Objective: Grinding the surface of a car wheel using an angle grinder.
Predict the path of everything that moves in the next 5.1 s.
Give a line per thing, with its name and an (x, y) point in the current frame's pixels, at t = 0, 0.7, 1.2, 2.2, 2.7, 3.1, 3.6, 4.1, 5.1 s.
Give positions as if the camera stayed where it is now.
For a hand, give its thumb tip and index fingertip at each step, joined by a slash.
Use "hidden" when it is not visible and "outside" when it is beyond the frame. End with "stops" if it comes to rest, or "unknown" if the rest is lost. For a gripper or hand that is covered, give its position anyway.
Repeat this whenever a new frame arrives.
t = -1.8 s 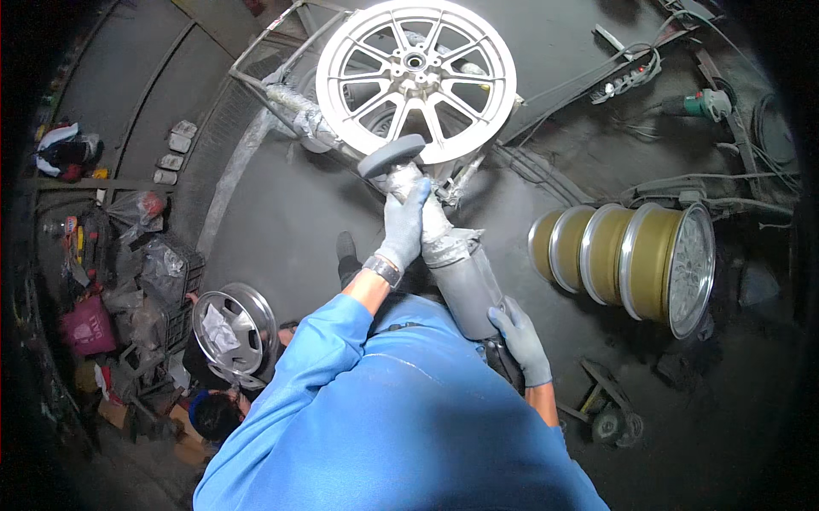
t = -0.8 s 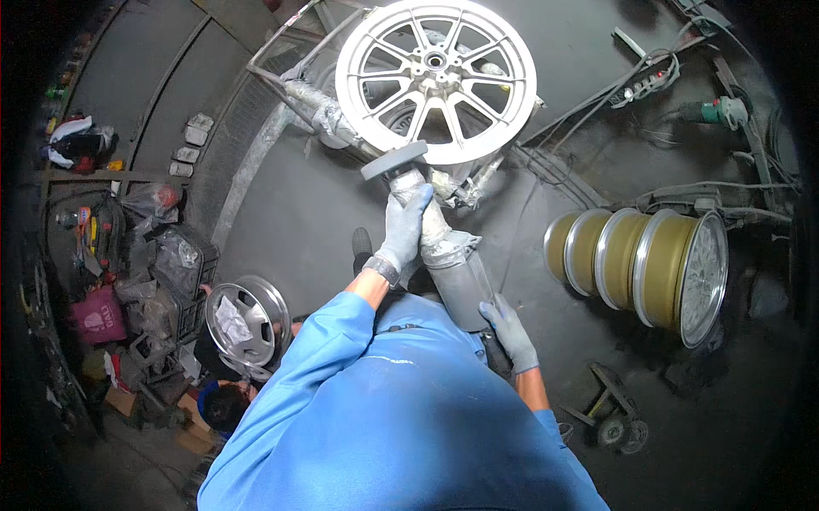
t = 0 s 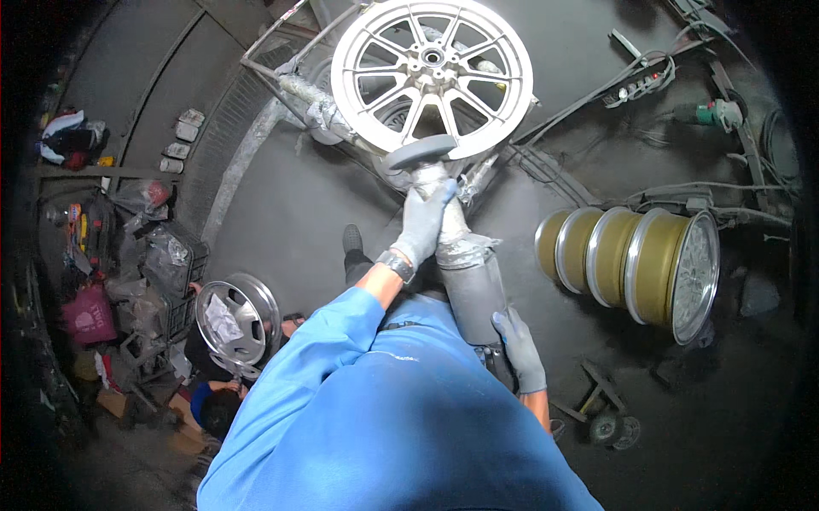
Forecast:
large gray grinder with disc: (465, 254) (499, 247) (403, 232) (331, 192) (327, 189) (313, 179) (332, 204) (422, 248) (362, 208)
left hand: (451, 184)/(446, 179) (489, 166)/(488, 170) (403, 154)/(409, 158) (281, 145)/(285, 137) (275, 144)/(278, 136) (279, 126)/(288, 116) (321, 153)/(329, 142) (426, 183)/(433, 175) (379, 140)/(387, 150)
right hand: (495, 317)/(491, 310) (522, 332)/(521, 316) (416, 320)/(431, 305) (519, 84)/(538, 96) (507, 66)/(520, 79) (491, 144)/(496, 159) (373, 243)/(376, 246) (424, 336)/(429, 317) (341, 322)/(377, 292)

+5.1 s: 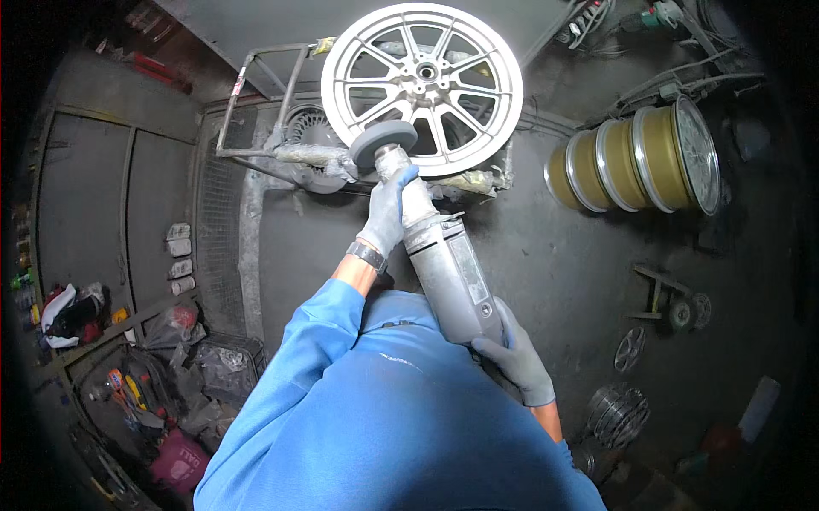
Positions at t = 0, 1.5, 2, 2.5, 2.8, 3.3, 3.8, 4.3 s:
large gray grinder with disc: (435, 239) (499, 252) (467, 255) (452, 250) (512, 251) (468, 256) (473, 256) (513, 258)
left hand: (412, 170)/(420, 175) (482, 185)/(481, 185) (452, 187)/(451, 188) (430, 184)/(430, 183) (496, 186)/(494, 184) (448, 190)/(448, 191) (449, 191)/(449, 190) (496, 191)/(493, 192)
right hand: (475, 344)/(483, 302) (527, 333)/(533, 304) (499, 338)/(509, 308) (491, 325)/(498, 298) (536, 328)/(541, 307) (503, 332)/(509, 305) (511, 324)/(514, 301) (540, 328)/(542, 306)

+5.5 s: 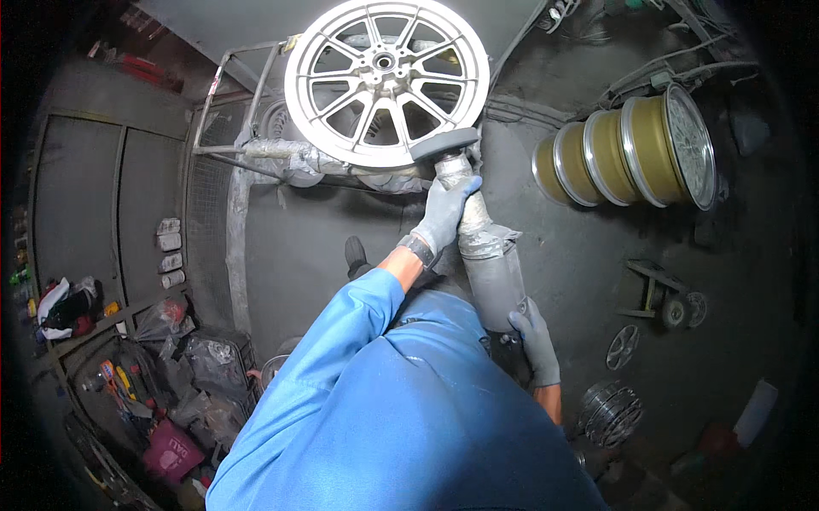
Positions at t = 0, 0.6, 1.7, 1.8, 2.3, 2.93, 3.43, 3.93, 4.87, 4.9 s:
large gray grinder with disc: (488, 247) (443, 248) (479, 244) (467, 245) (474, 241) (402, 251) (421, 257) (453, 260) (423, 259) (422, 259)
left hand: (472, 179)/(469, 179) (417, 179)/(419, 181) (457, 178)/(457, 179) (439, 180)/(439, 180) (452, 185)/(448, 174) (388, 179)/(388, 180) (402, 185)/(403, 185) (446, 190)/(443, 189) (419, 184)/(419, 187) (424, 184)/(425, 186)
right hand: (512, 315)/(511, 297) (485, 318)/(488, 301) (520, 311)/(516, 301) (514, 309)/(512, 295) (515, 310)/(512, 299) (436, 328)/(443, 314) (454, 329)/(458, 315) (477, 343)/(482, 332) (434, 344)/(438, 334) (435, 346)/(438, 336)

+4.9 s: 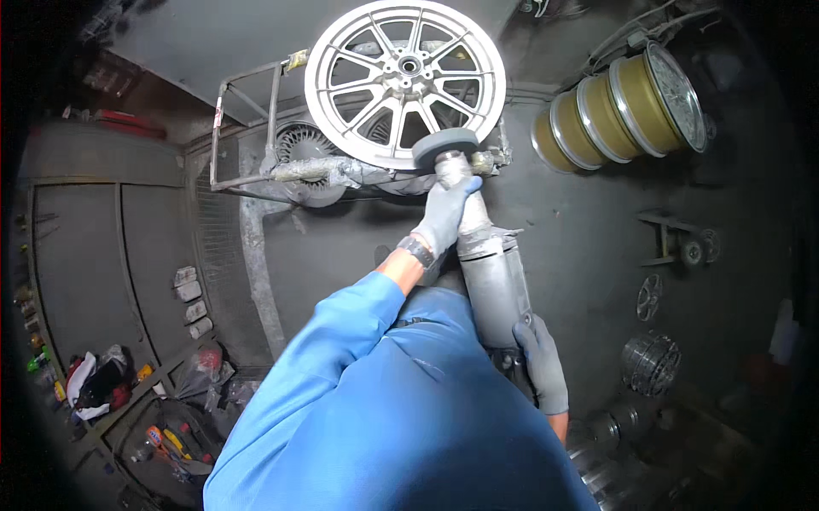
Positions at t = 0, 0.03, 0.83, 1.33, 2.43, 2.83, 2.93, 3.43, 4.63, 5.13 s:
large gray grinder with disc: (486, 249) (486, 249) (456, 245) (416, 231) (530, 210) (559, 189) (548, 196) (559, 187) (557, 181) (553, 177)
right hand: (515, 326)/(512, 316) (517, 327)/(513, 318) (483, 337)/(485, 323) (460, 317)/(474, 298) (592, 262)/(584, 246) (613, 244)/(603, 232) (608, 246)/(597, 235) (614, 234)/(603, 224) (621, 249)/(612, 221) (627, 247)/(616, 217)

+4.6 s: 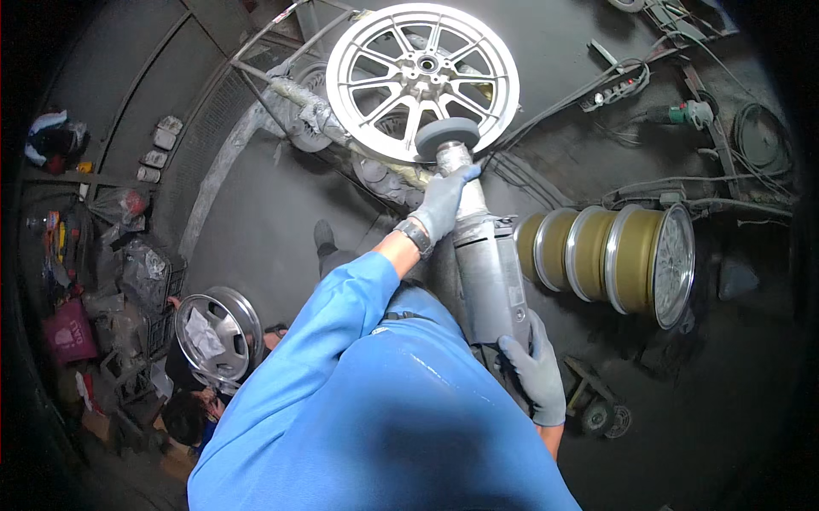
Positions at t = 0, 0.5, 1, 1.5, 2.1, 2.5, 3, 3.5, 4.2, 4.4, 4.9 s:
large gray grinder with disc: (484, 238) (480, 229) (465, 228) (496, 230) (429, 230) (477, 246) (383, 229) (324, 212) (304, 187) stops
left hand: (473, 170)/(472, 174) (471, 167)/(471, 169) (448, 161)/(455, 167) (486, 164)/(485, 169) (409, 159)/(413, 165) (477, 176)/(472, 179) (392, 160)/(396, 161) (319, 165)/(327, 141) (260, 136)/(266, 133) (257, 139)/(263, 136) (261, 135)/(267, 128)
right hand: (505, 340)/(515, 311) (510, 339)/(520, 308) (502, 337)/(513, 302) (514, 338)/(526, 308) (472, 327)/(486, 289) (483, 346)/(497, 317) (386, 333)/(409, 306) (361, 274)/(369, 272) (512, 91)/(529, 108) (495, 82)/(509, 94) (486, 135)/(489, 145)

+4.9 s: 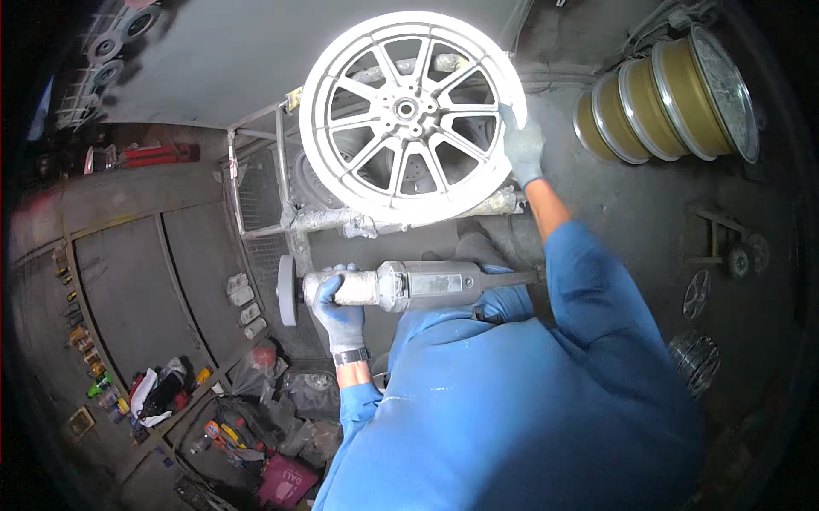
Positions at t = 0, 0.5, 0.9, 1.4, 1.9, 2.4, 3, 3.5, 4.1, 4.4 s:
large gray grinder with disc: (399, 286) (420, 293) (475, 275) (564, 245) (520, 275) (477, 282) (563, 251) (486, 282) (552, 264) (546, 267)
left hand: (334, 283)/(331, 270) (365, 278)/(357, 260) (444, 242)/(433, 217) (530, 176)/(531, 178) (490, 200)/(499, 199) (440, 212)/(453, 209) (527, 177)/(532, 177) (447, 215)/(456, 210) (520, 195)/(521, 193) (514, 200)/(516, 197)
right hand: (502, 107)/(510, 109) (475, 277)/(474, 276) (532, 305)/(523, 299) (612, 339)/(607, 306) (556, 379)/(564, 335) (529, 379)/(532, 336) (602, 348)/(608, 303) (536, 365)/(539, 321) (592, 342)/(595, 304) (586, 344)/(589, 307)

